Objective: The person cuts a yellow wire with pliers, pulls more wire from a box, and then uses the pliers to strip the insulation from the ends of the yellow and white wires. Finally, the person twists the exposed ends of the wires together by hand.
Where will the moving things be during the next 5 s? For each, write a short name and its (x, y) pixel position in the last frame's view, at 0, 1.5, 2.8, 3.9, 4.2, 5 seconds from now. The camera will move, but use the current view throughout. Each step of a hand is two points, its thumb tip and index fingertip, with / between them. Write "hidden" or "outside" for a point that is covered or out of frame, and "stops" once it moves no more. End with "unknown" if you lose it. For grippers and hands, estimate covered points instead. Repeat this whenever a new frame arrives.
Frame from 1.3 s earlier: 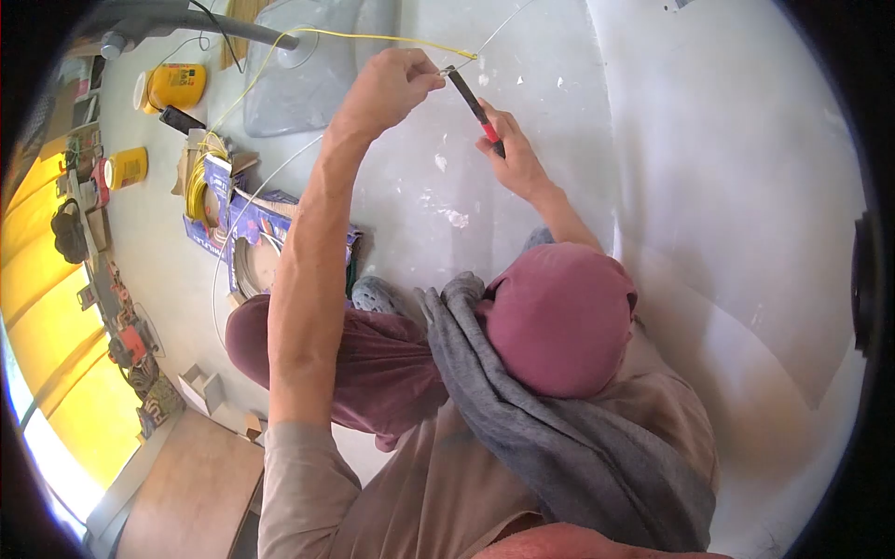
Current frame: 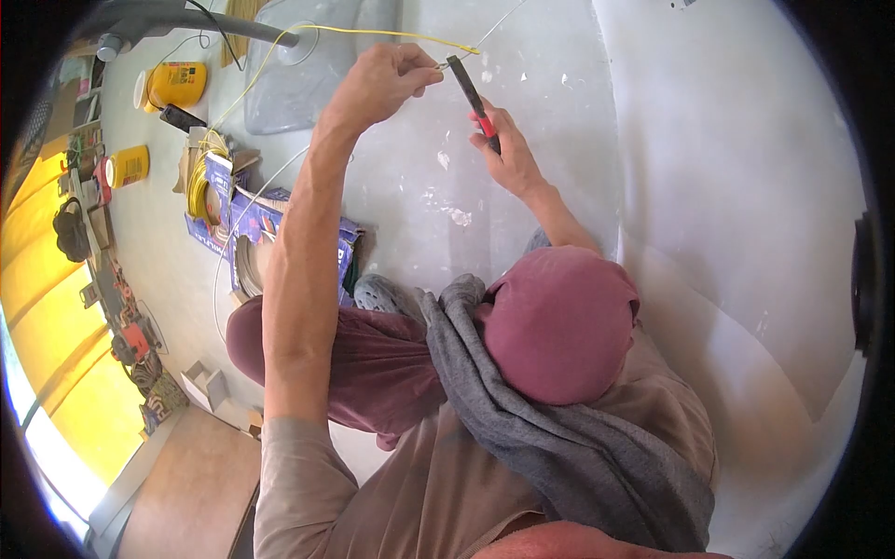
white wire: (284, 168) (295, 170) (302, 166) (370, 141) (356, 124) (345, 156)
left hand: (436, 75)/(431, 79) (446, 83)/(441, 86) (447, 84)/(442, 86) (447, 76)/(442, 85) (441, 80)/(435, 88) (447, 79)/(445, 95)
right hand: (474, 135)/(473, 102) (473, 140)/(478, 123) (485, 137)/(487, 114) (481, 128)/(480, 107) (481, 125)/(480, 102) (479, 125)/(472, 97)

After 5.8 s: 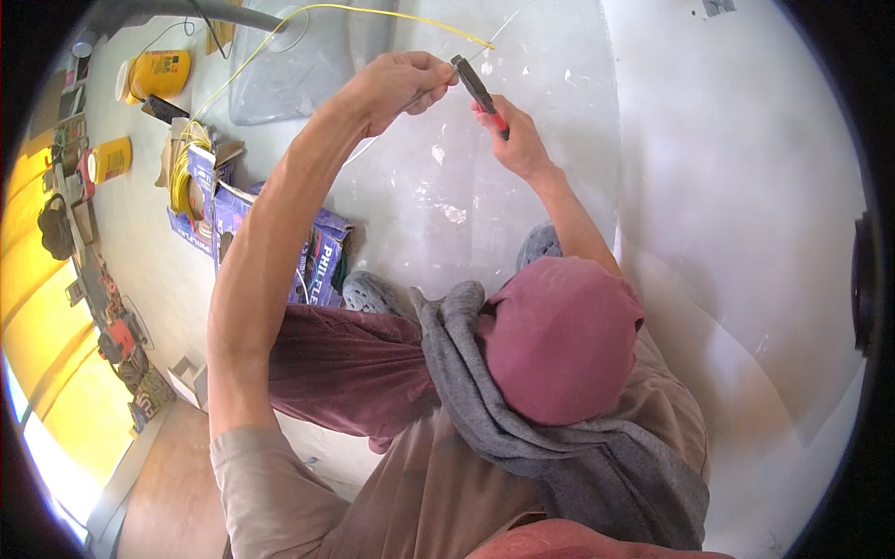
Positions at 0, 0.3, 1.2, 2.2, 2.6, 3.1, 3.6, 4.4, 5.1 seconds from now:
red and black pliers: (482, 98) (503, 109) (573, 158) stops
yellow wire: (350, 8) (350, 8) (374, 29) (351, 101) (350, 111) (343, 121) (306, 122) (259, 117) (260, 88)
white wire: (350, 159) (298, 161) (336, 148) (333, 144) (340, 161) (336, 169) (310, 175) (292, 174) (289, 151)
left hand: (456, 71)/(454, 84) (459, 76)/(456, 84) (488, 65)/(474, 46) (479, 79)/(466, 82) (483, 80)/(476, 82) (476, 80)/(471, 81) (464, 79)/(465, 75) (451, 84)/(452, 73) (172, 188)/(176, 191)
right hand: (481, 115)/(477, 104) (509, 134)/(509, 114) (518, 61)/(513, 41) (506, 63)/(508, 45) (502, 64)/(508, 46) (497, 55)/(500, 41) (487, 57)/(489, 45) (473, 53)/(474, 44) (494, 59)/(498, 51)

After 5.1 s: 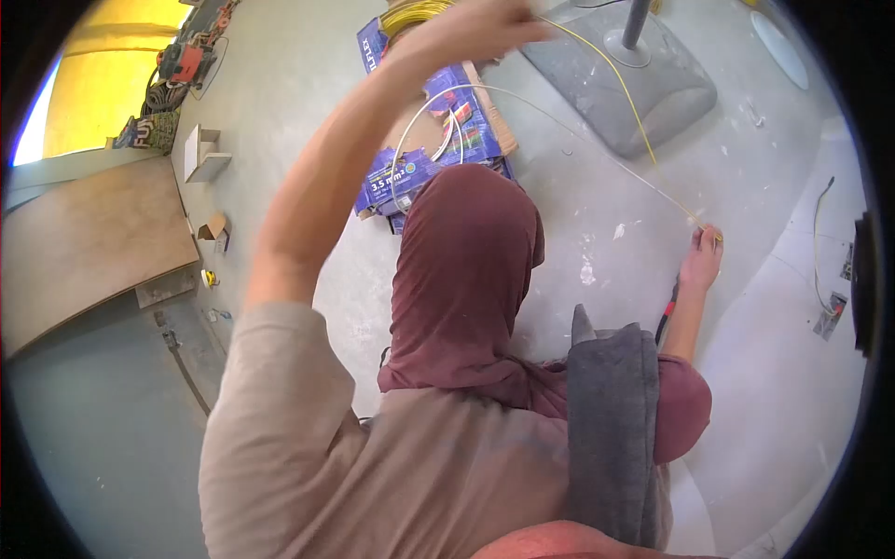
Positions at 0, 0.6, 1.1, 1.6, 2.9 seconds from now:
yellow wire: (615, 73) (625, 73) (629, 66) (634, 68) (639, 68)
white wire: (538, 109) (542, 114) (597, 134) (500, 55) (515, 163)
blue box with white wire coil: (434, 143) (418, 137) (344, 160) (317, 177) (327, 161)
left hand: (543, 39)/(522, 38) (433, 190)/(425, 166) (344, 198)/(342, 178) (314, 209)/(313, 189) (331, 199)/(330, 169)

